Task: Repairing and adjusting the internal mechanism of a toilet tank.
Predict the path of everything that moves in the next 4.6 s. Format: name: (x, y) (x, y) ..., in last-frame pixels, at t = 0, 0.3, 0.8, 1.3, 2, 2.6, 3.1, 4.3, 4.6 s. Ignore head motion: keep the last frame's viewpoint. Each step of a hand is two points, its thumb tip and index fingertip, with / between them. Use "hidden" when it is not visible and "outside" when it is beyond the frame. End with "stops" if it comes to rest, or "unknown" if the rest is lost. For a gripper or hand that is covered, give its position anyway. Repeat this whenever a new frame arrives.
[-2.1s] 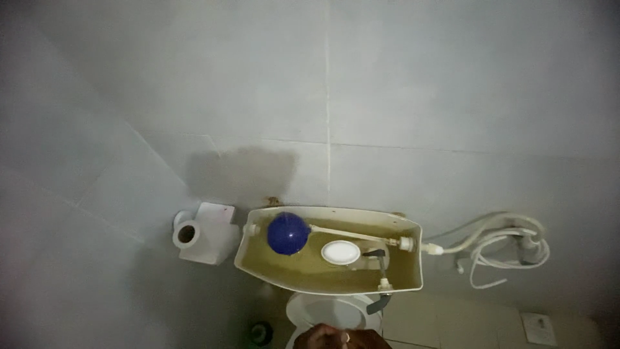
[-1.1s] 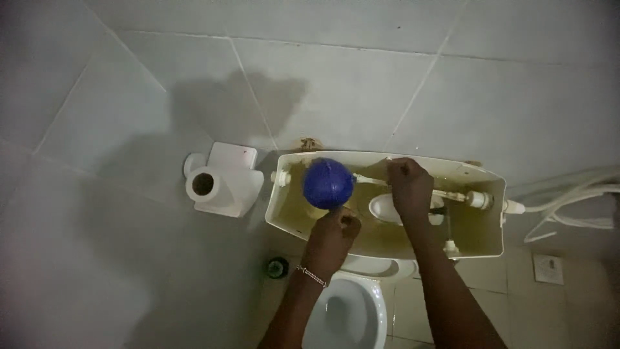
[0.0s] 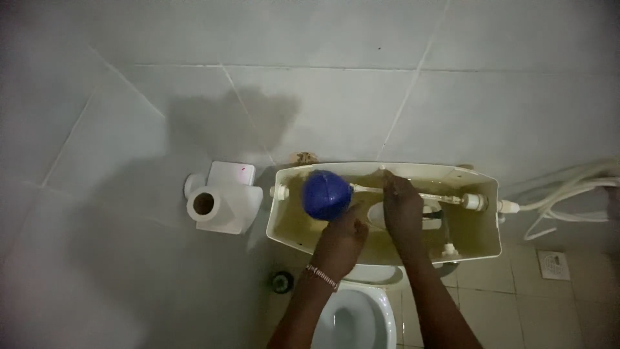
small scrub brush with white handle: hidden hidden hidden (370, 225) (450, 211) (455, 212) (454, 213) (451, 216) (450, 217)
tiny white plug: (383, 168) (385, 167) (377, 168) (370, 171) stops
left hand: (364, 225)/(361, 205) (371, 216)/(374, 195) (373, 213)/(367, 179) (370, 193)/(368, 189) (384, 192)/(376, 174) (387, 193)/(381, 171) (387, 197)/(378, 170) (382, 191)/(377, 177) (399, 199)/(376, 173)
right hand: (388, 181)/(388, 176) (384, 190)/(385, 171) (376, 201)/(386, 170) (390, 209)/(390, 192) (444, 217)/(447, 188) (449, 220)/(452, 192) (447, 222)/(452, 191) (445, 225)/(449, 198) (444, 226)/(449, 196)

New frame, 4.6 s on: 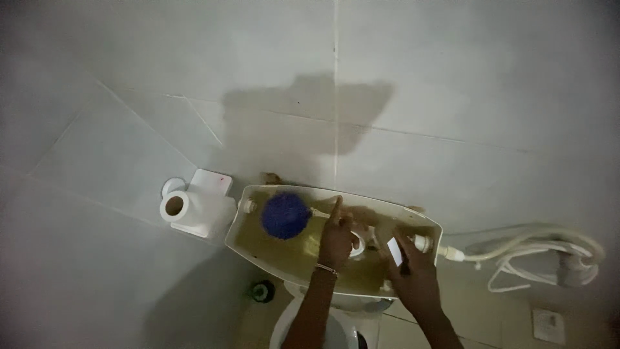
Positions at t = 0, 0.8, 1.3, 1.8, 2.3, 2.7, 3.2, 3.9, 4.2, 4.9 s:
left hand: (355, 225)/(340, 197) (349, 221)/(347, 217) (342, 204)/(347, 205) (350, 211)/(344, 200) (357, 220)/(341, 203) (350, 223)/(338, 202) (342, 218)/(339, 197) (356, 233)/(351, 220) (350, 228)/(350, 202) (361, 224)/(340, 199)

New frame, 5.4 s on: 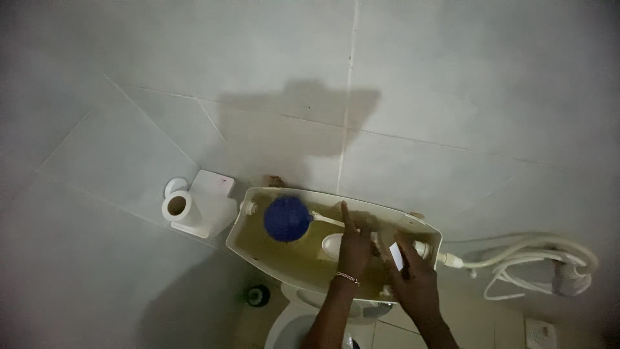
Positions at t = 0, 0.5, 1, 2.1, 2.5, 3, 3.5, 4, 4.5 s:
left hand: (374, 226)/(341, 205) (345, 212)/(345, 212) (348, 222)/(343, 200) (358, 219)/(343, 201) (359, 223)/(343, 202) (358, 231)/(344, 204) (360, 228)/(347, 208) (346, 214)/(347, 203) (343, 215)/(350, 207)

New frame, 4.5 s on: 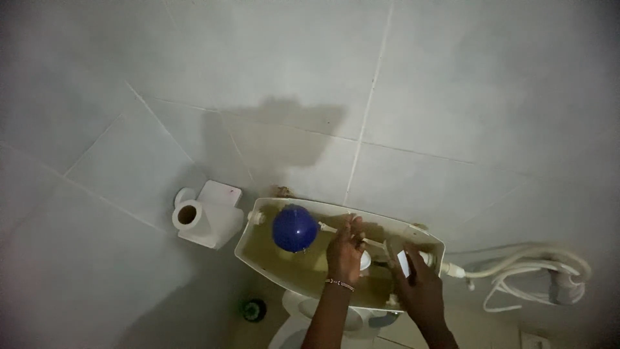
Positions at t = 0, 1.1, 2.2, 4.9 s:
left hand: (346, 224)/(353, 216) (374, 243)/(372, 227) (364, 246)/(362, 231) unknown

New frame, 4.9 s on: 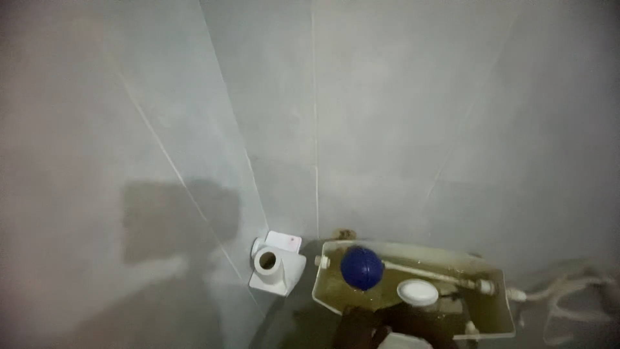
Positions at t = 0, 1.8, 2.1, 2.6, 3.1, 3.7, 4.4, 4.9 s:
small scrub brush with white handle: hidden (441, 301) (424, 298) (431, 299) (410, 294) (423, 300) (428, 298) (405, 284)

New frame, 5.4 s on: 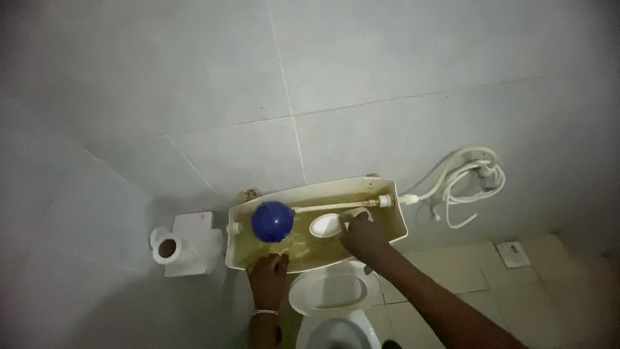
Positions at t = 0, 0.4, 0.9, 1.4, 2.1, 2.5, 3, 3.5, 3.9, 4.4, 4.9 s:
small scrub brush with white handle: (355, 219) (349, 229) (312, 245) (324, 229) (348, 233) (331, 227) (347, 227) (380, 206) (380, 200) (378, 207) (373, 208)
left hand: (286, 256)/(282, 267) (301, 263)/(297, 249) (298, 266)/(301, 260) (300, 267)/(302, 262) (299, 264)/(301, 248) (304, 269)/(307, 265) (303, 268)/(304, 262) (319, 259)/(318, 258) (349, 253)/(346, 251) (357, 258)/(349, 259) (353, 257)/(345, 259)
right hand: (345, 239)/(344, 220) (335, 239)/(344, 222) (318, 247)/(333, 235) (318, 237)/(327, 230) (323, 250)/(330, 249) (330, 238)/(327, 228) (329, 254)/(326, 251) (375, 221)/(373, 208) (392, 212)/(392, 207) (386, 219)/(385, 208) (374, 225)/(375, 217)

